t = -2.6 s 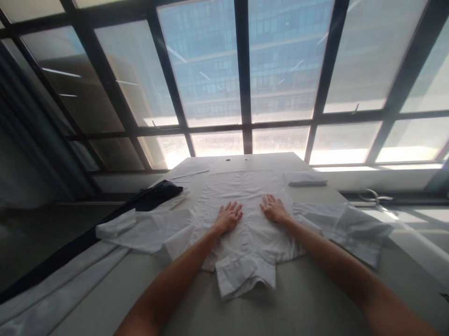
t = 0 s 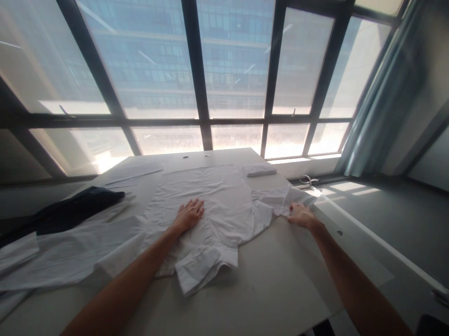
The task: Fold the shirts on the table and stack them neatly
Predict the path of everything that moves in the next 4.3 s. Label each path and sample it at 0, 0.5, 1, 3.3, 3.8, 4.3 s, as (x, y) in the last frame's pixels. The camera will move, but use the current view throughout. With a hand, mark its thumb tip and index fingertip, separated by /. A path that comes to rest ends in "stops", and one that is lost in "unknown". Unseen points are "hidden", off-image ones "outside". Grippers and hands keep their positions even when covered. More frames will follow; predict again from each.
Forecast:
left hand: (202, 208)/(203, 201) (207, 203)/(210, 196) (206, 198)/(214, 203) (178, 175)/(170, 161) (175, 193)/(174, 184) unknown

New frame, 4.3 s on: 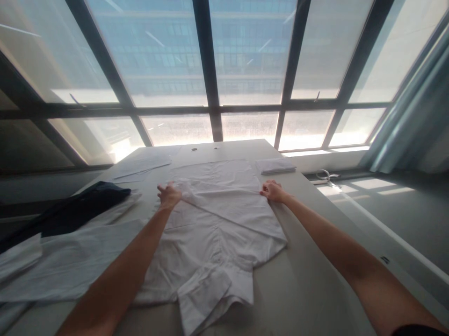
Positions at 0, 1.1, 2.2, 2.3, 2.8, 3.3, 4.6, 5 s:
right hand: (262, 192)/(264, 192) (265, 192)/(263, 191) (256, 195)/(256, 186) (257, 194)/(257, 185) (261, 196)/(257, 188) (260, 195)/(258, 186) (264, 192)/(260, 183) (270, 189)/(272, 195)

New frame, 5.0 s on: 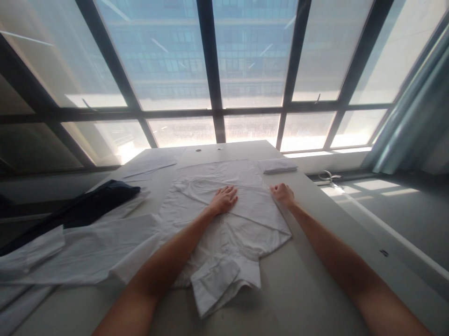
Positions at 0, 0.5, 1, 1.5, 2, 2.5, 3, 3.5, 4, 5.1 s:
right hand: (272, 187)/(274, 192) (269, 192)/(270, 194) (273, 189)/(272, 191) (246, 201)/(251, 190) (273, 189)/(277, 184) (250, 199)/(250, 190) (250, 203)/(250, 193) (248, 205)/(247, 195) (251, 202)/(255, 192) (248, 200)/(248, 191)

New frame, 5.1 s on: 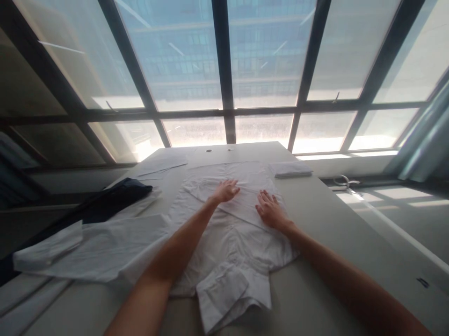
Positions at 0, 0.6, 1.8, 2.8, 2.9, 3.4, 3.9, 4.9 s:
left hand: (238, 189)/(237, 181) (255, 201)/(257, 193) (255, 201)/(257, 193) (253, 200)/(256, 193) (253, 200)/(256, 193) (248, 200)/(251, 193) (234, 191)/(234, 184) (227, 187)/(221, 181)
right hand: (258, 205)/(258, 195) (264, 204)/(269, 194) (275, 244)/(265, 227) (275, 196)/(275, 188) (275, 196)/(274, 187) (260, 209)/(260, 198) stops

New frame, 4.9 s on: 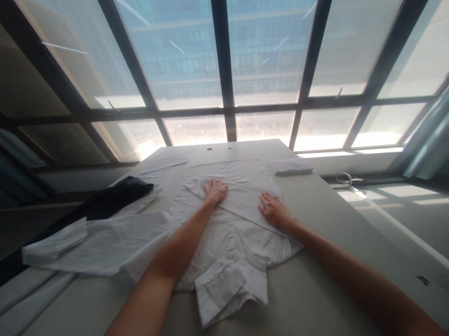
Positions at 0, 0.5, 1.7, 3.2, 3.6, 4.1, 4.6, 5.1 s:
left hand: (227, 184)/(222, 179) (260, 204)/(260, 193) (237, 190)/(236, 183) unknown
right hand: (260, 206)/(260, 195) (259, 206)/(260, 195) (261, 207)/(261, 196) (261, 207)/(261, 196) (261, 207)/(261, 196) (261, 207)/(261, 196) (271, 199)/(271, 190) (258, 207)/(256, 197)

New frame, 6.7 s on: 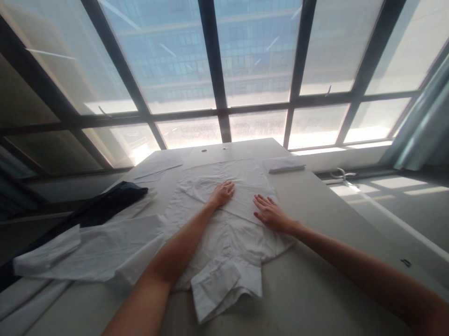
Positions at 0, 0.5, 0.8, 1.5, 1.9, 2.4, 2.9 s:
left hand: (234, 191)/(235, 185) (234, 191)/(235, 185) (232, 207)/(234, 198) (204, 276)/(215, 249) (194, 304)/(214, 269) (205, 267)/(209, 272) (205, 251)/(195, 262)
right hand: (256, 213)/(253, 201) (269, 193)/(270, 187) (270, 192)/(270, 188) (259, 245)/(241, 241) (270, 276)/(236, 267) (252, 259)/(250, 264) (250, 243)/(248, 221)

